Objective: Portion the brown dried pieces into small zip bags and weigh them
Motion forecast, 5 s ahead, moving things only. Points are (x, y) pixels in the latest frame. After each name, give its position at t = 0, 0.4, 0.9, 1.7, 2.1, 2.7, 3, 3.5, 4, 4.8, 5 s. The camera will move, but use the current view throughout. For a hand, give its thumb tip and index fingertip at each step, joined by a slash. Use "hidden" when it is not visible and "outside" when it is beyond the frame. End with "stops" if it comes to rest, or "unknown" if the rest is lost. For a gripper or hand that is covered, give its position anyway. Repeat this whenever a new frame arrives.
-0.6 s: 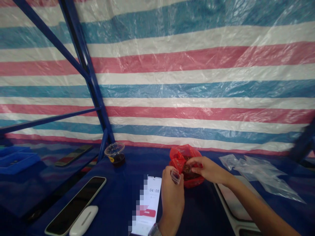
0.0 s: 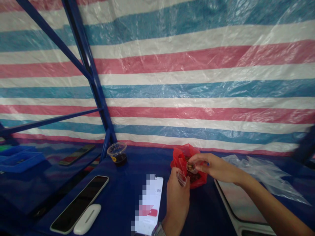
small clear zip bag: (182, 178) (184, 180) (183, 180) (183, 179) (183, 179) (177, 177) (173, 176) (174, 175) (178, 176) (181, 177) (181, 177)
small clear plastic scoop cup: (192, 167) (186, 173) (186, 173) (187, 172) (188, 170) (190, 172) (189, 173) (189, 174) (191, 166) (185, 171) (185, 170)
left hand: (185, 177)/(184, 176) (186, 173)/(186, 175) (187, 176)/(186, 175) (187, 176)/(187, 174) (186, 174)/(186, 174) (179, 178)/(180, 176) (177, 175)/(177, 174) (178, 176)/(178, 174) (184, 172)/(182, 174) (186, 173)/(184, 173) (186, 172)/(185, 173)
right hand: (194, 167)/(188, 166) (191, 174)/(183, 174) (192, 177)/(185, 178) (194, 174)/(186, 177) (192, 173)/(186, 174) (198, 173)/(187, 170) (197, 175)/(186, 171) (193, 176)/(187, 177) (195, 167)/(190, 167) (189, 169)/(183, 176) (189, 169)/(184, 175)

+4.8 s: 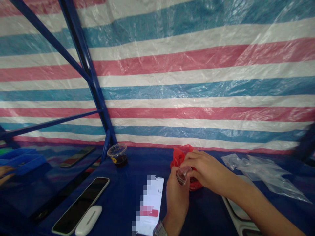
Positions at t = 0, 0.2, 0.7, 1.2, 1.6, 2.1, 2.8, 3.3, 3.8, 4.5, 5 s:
small clear zip bag: (181, 178) (181, 177) (178, 175) (183, 174) (207, 179) (219, 182) (248, 195) (248, 195) (247, 195) (211, 177) (198, 170)
small clear plastic scoop cup: (186, 171) (186, 170) (192, 169) (192, 171) (191, 173) stops
left hand: (186, 173)/(185, 173) (186, 172)/(185, 173) (183, 172)/(179, 170) (190, 177)/(180, 161) (212, 188)/(207, 170) (220, 185)/(219, 181) (216, 193)/(226, 198) (212, 192)/(223, 200) (208, 187)/(217, 194) (207, 171)/(207, 171) (199, 162)/(200, 164)
right hand: (190, 169)/(183, 176) (190, 169)/(184, 175) (192, 168)/(188, 168) (189, 177)/(188, 180) (218, 173)/(217, 177) (229, 167)/(230, 159) (258, 171)/(249, 167) (250, 173)/(244, 172) (249, 173)/(242, 174) (211, 158)/(207, 157) (194, 157)/(191, 154)

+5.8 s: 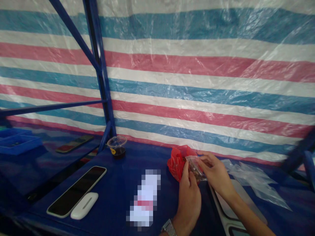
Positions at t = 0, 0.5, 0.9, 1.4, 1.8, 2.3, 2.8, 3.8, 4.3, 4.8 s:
small clear zip bag: (196, 168) (226, 186) (238, 198) (238, 198) (238, 198) (234, 194) (207, 189) (207, 183) stops
left hand: (194, 167)/(189, 159) (198, 174)/(200, 168) (202, 178)/(208, 180) (203, 182)/(210, 183) (201, 185)/(210, 184) (206, 183)/(211, 181) (206, 174)/(208, 180) (201, 171)/(207, 175) (202, 172)/(209, 179) (203, 171)/(208, 178)
right hand: (197, 159)/(196, 155) (235, 177)/(232, 173) (247, 180)/(242, 177) (254, 178)/(248, 177) (247, 178)/(241, 178) (238, 176)/(236, 181) (214, 175)/(214, 171) (215, 174)/(221, 176) (211, 174)/(214, 172) (211, 171)/(214, 166)

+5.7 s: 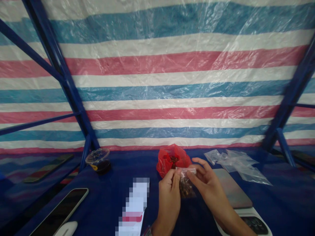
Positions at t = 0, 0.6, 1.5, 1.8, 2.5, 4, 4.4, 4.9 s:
small clear zip bag: (186, 182) (189, 181) (188, 184) (190, 182) (191, 194) hidden (200, 162) (200, 162)
small clear zip bag: hidden hidden hidden hidden hidden (199, 163) (193, 188) (192, 189)
left hand: (180, 168)/(184, 180) (186, 173)/(191, 175) (182, 174)/(185, 181) (184, 175)/(188, 178) (186, 186)/(188, 190) (197, 192)/(186, 166) (198, 202)/(194, 175) (189, 196)/(194, 180)
right hand: (188, 170)/(193, 161) (188, 170)/(191, 163) (188, 173)/(195, 166) (194, 169)/(199, 164) (189, 181)/(187, 172) (202, 160)/(199, 152) (189, 189)/(187, 173) (195, 180)/(191, 175)

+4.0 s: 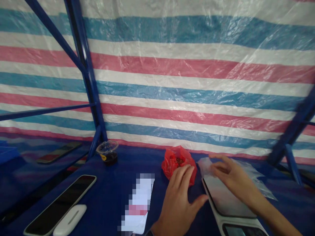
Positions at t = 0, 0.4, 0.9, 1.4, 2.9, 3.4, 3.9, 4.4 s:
small clear zip bag: (206, 167) (199, 189) (198, 190) (184, 185) (173, 176) (163, 171) stops
small clear plastic scoop cup: (180, 174) (180, 174) (180, 174) hidden hidden (188, 165) (182, 166) (181, 167)
left hand: (203, 194)/(194, 168) (203, 204)/(201, 177) (194, 197)/(199, 182) (183, 188)/(185, 174) (177, 175)/(177, 174) (169, 166)/(167, 167) (168, 162)/(166, 164) (169, 161)/(167, 164)
right hand: (209, 164)/(206, 156) (196, 189)/(194, 174) (202, 181)/(197, 177) (178, 163)/(174, 164) (183, 178)/(177, 176) (192, 170)/(187, 165) (186, 170)/(179, 164) (184, 171)/(177, 166)

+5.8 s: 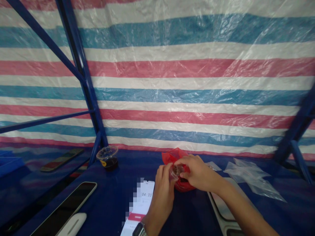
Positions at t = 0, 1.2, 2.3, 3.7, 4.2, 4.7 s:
small clear zip bag: (173, 174) (169, 171) (168, 184) hidden (175, 178) (176, 179)
small clear plastic scoop cup: (178, 170) (185, 165) (188, 172) (184, 175) (183, 169) (180, 174)
left hand: (171, 178)/(175, 165) (172, 171)/(170, 163) (172, 172)/(172, 177) unknown
right hand: (182, 173)/(174, 172) (189, 166)/(179, 165) (194, 176)/(186, 173) (185, 179)/(178, 174) (185, 173)/(180, 169) (186, 175)/(174, 175)

